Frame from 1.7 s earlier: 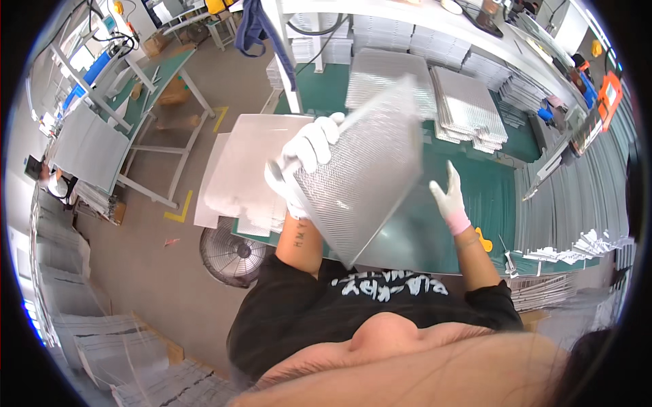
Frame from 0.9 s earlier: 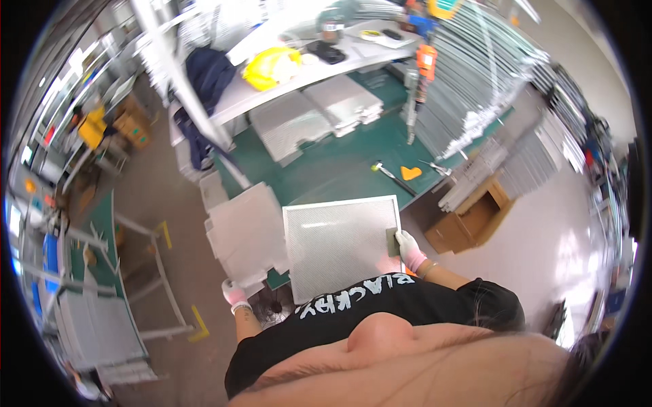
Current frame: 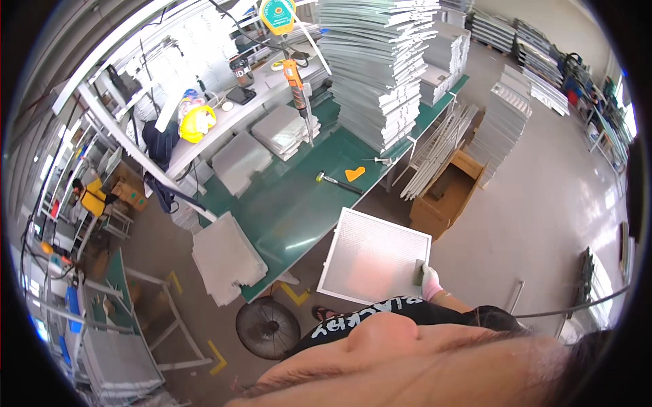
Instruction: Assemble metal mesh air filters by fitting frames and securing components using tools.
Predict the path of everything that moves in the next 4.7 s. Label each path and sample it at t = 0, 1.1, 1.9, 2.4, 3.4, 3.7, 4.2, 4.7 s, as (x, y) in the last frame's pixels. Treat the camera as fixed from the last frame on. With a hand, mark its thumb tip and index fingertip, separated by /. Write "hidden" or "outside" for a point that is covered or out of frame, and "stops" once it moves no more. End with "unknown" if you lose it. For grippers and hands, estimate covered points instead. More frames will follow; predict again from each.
single framed metal mesh filter: (375, 258) outside outside stops
left hand: (266, 331)/(258, 329) (283, 273)/(283, 269) (177, 175)/(180, 165) (144, 86)/(145, 74) (131, 69)/(125, 57) (144, 46)/(137, 37) (117, 68)/(115, 60) (93, 83)/(109, 65)
right hand: (423, 264)/(415, 267) outside outside outside outside outside outside outside

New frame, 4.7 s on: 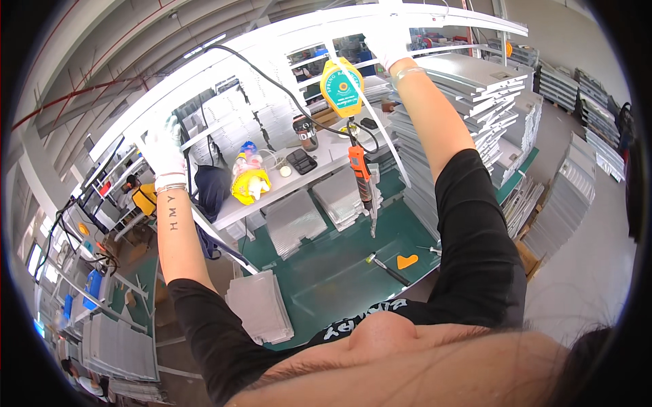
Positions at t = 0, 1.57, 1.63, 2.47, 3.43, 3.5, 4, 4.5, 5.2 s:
bundle of framed metal mesh filters: hidden hidden hidden hidden hidden hidden (512, 92) (512, 92) (513, 75)
left hand: (137, 131)/(158, 111) (179, 123)/(172, 110) (180, 122)/(173, 109) (229, 208)/(240, 202) (415, 344)/(416, 344) (408, 347)/(409, 347) (431, 274)/(431, 271) (309, 122)/(328, 108) (391, 74)/(386, 71)
right hand: (368, 38)/(366, 30) (366, 35)/(366, 30) (365, 35)/(365, 29) (419, 147)/(412, 130) (512, 374)/(512, 373) (504, 382)/(505, 381) (544, 260)/(540, 265) (499, 51)/(480, 61) (501, 51)/(482, 54)

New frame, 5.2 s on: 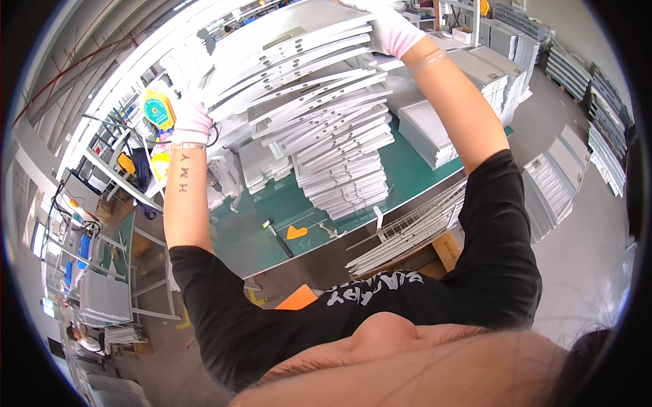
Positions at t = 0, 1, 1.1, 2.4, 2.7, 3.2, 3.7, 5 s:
bundle of framed metal mesh filters: (287, 49) (303, 193) (314, 192) (450, 249) (450, 227) (433, 114) (436, 99) (454, 90)
left hand: (202, 76)/(210, 67) (269, 291)/(275, 247) (272, 299)/(278, 256) (442, 274)/(435, 253) (435, 264)/(428, 248) (417, 158)/(405, 149) (425, 117)/(409, 104) (431, 98)/(428, 83)
right hand: (340, 0)/(325, 10) (401, 260)/(417, 184) (403, 267)/(411, 195) (508, 242)/(499, 214) (503, 229)/(498, 201) (472, 129)/(467, 103) (466, 113)/(457, 92) (476, 99)/(471, 72)

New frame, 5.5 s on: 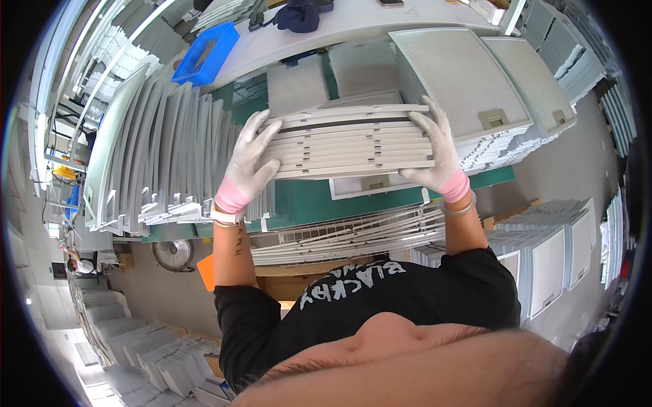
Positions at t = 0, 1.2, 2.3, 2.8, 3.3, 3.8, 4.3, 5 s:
bundle of framed metal mesh filters: (348, 142) (348, 145) (352, 143) (352, 141) (340, 129) (351, 124) (367, 129) (364, 129)
left hand: (273, 163)/(281, 125) (269, 161)/(281, 133) (277, 164)/(297, 158) (284, 171)/(282, 152) (306, 171)/(305, 151) (308, 153)/(310, 145) (326, 147)/(325, 145) (322, 153)/(332, 152)
right hand: (405, 168)/(414, 115) (395, 165)/(423, 105) (394, 167)/(422, 107) (395, 163)/(422, 104) (393, 166)/(397, 133) (401, 139)/(409, 128) (407, 142)/(419, 131) (403, 189)/(426, 161)

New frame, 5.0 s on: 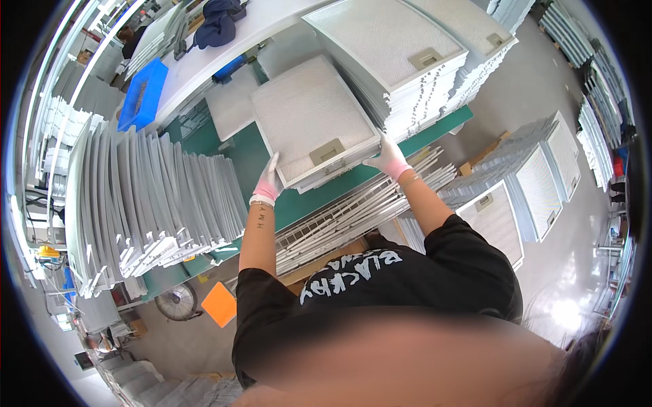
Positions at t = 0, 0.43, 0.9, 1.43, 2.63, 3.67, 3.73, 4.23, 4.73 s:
bundle of framed metal mesh filters: (90, 203) (90, 203) (90, 203) (90, 203) (90, 203) (93, 206) (92, 205) (89, 206) (135, 241)
left hand: (276, 152)/(286, 149) (278, 146)/(289, 143) (278, 145)/(288, 142) (270, 158)/(263, 152) (250, 310)/(236, 297) (71, 270)/(78, 262) (70, 271)/(76, 261) (90, 298)/(87, 283) (195, 345)/(167, 336)
right hand: (366, 161)/(379, 127) (367, 152)/(381, 135) (365, 153)/(380, 137) (381, 99)/(369, 77) (246, 232)/(218, 215) (70, 196)/(78, 194) (70, 196)/(78, 193) (73, 206)/(72, 174) (188, 274)/(155, 167)

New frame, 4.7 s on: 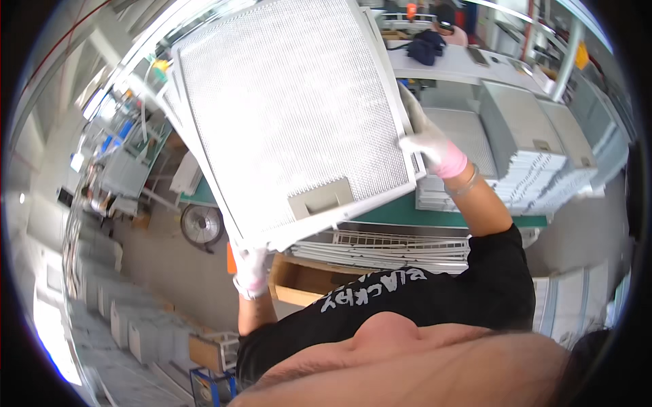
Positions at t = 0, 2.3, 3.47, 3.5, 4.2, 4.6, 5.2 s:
bundle of framed metal mesh filters: (293, 122) (453, 185) (444, 131) (441, 127) (423, 152) (426, 170) (444, 129)
left hand: (264, 234)/(242, 208) (417, 153)/(407, 134) (420, 136)/(415, 119) (419, 139)/(415, 122) (385, 189)/(389, 183) (387, 204)/(393, 204) (422, 135)/(425, 138)
right hand: (398, 143)/(395, 85) (508, 161)/(502, 152) (496, 142)/(499, 118) (495, 141)/(497, 117) (480, 152)/(484, 139) (511, 207)/(489, 193) (494, 154)/(493, 156)

